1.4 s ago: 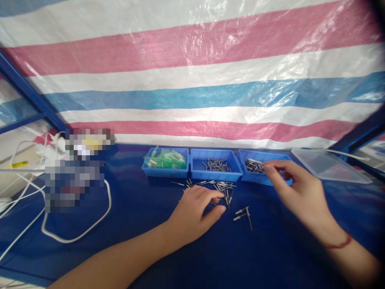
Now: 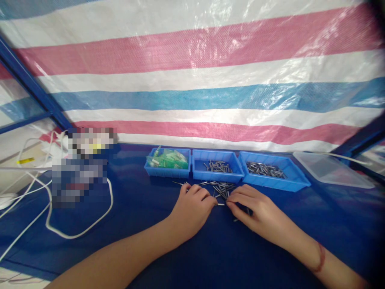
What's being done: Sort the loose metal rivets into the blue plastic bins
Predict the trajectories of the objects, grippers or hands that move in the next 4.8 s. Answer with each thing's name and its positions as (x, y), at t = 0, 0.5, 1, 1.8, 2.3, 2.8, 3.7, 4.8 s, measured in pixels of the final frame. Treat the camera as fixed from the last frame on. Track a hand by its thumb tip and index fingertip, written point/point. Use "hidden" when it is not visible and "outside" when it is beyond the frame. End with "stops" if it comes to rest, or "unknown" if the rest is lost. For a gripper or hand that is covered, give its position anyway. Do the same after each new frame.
metal rivet: hidden hidden hidden hidden hidden hidden (214, 208) (221, 201)
left hand: (213, 205)/(215, 206) (215, 206)/(212, 205) (219, 211)/(215, 209) (220, 201)/(221, 198) (221, 201)/(223, 201) (218, 198)/(219, 199) (211, 206)/(210, 206) (219, 204)/(217, 203)
right hand: (231, 204)/(227, 208) (229, 207)/(223, 207) (227, 211)/(221, 210) (228, 208)/(224, 212) (226, 208)/(222, 211) (229, 204)/(226, 203) (239, 192)/(234, 190) (229, 204)/(225, 206)

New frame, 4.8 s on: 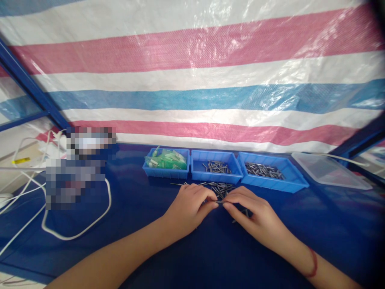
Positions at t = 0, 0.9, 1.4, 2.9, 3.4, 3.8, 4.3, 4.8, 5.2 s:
metal rivet: (219, 202) (224, 203) (260, 167) hidden hidden hidden hidden hidden hidden
metal rivet: hidden hidden hidden (223, 201) (223, 200) (221, 196) (257, 169) hidden hidden
left hand: (218, 205)/(216, 204) (222, 207)/(218, 207) (222, 217)/(223, 201) (222, 207)/(223, 206) (221, 204)/(220, 204) (217, 202)/(219, 192) (217, 210)/(220, 200) (218, 213)/(220, 204) (218, 214)/(222, 207)
right hand: (228, 206)/(223, 207) (232, 205)/(227, 205) (266, 173)/(265, 175) (229, 204)/(226, 204) (228, 204)/(224, 203) (230, 201)/(225, 202) (262, 174)/(262, 173) (231, 210)/(226, 201) (228, 209)/(223, 209)

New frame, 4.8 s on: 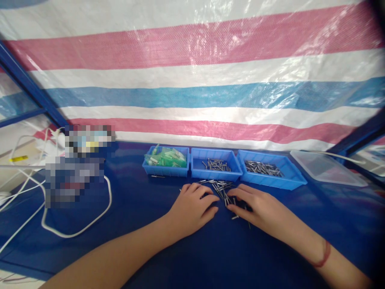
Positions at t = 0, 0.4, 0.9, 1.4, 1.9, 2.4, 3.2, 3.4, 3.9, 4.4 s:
metal rivet: hidden hidden hidden (221, 204) (218, 204) (221, 199) (222, 198) (219, 197) (256, 163) hidden
left hand: (218, 210)/(220, 202) (218, 211)/(221, 204) (217, 210)/(220, 202) (217, 209)/(216, 207) (218, 207)/(219, 199) (221, 205)/(221, 203) (222, 206)/(219, 205) (218, 201)/(216, 200) (223, 214)/(225, 206) (222, 240)/(225, 201)
right hand: (230, 207)/(226, 198) (228, 206)/(222, 206) (227, 204)/(224, 206) (226, 205)/(223, 206) (225, 207)/(221, 210) (227, 200)/(226, 201) (227, 201)/(224, 202) (228, 200)/(225, 202) (261, 171)/(258, 169) (237, 214)/(231, 190)

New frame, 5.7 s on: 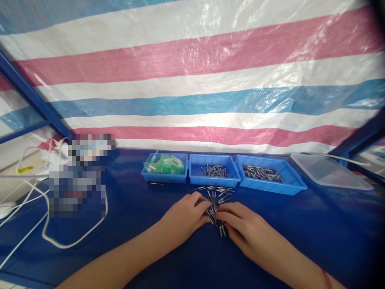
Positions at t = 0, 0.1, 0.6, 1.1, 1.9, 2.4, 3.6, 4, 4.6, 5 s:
left hand: (209, 220)/(213, 207) (210, 220)/(214, 206) (210, 217)/(209, 214) (205, 201)/(209, 203) (212, 205)/(213, 206) (213, 206)/(213, 206) (222, 248)/(218, 224) (214, 226)/(218, 223) (214, 211)/(218, 208) (218, 214)/(216, 212)
right hand: (229, 224)/(212, 222) (233, 226)/(216, 226) (223, 218)/(214, 221) (213, 209)/(208, 213) (211, 211)/(209, 217) (221, 205)/(219, 209) (232, 196)/(227, 189) (228, 199)/(223, 195) (219, 210)/(216, 211) (220, 208)/(219, 210)

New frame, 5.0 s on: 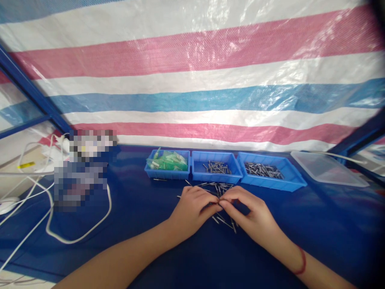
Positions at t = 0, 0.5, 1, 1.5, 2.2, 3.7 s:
metal rivet: hidden hidden hidden hidden (227, 232) (221, 203)
left hand: (221, 209)/(219, 207) (221, 211)/(219, 210) (215, 200)/(215, 200) (217, 210)/(219, 205) (222, 226)/(221, 223) (221, 210)/(220, 209)
right hand: (224, 203)/(223, 205) (225, 203)/(222, 206) (226, 199)/(225, 204) (275, 165)/(276, 168) (234, 193)/(231, 193) (228, 203)/(225, 206)

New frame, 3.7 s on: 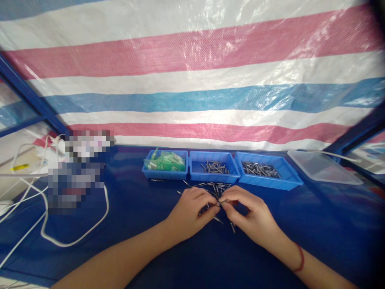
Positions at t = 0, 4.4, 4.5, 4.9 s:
left hand: (219, 210)/(217, 210) (190, 195)/(189, 192) (190, 196)/(189, 196) (195, 194)/(193, 199)

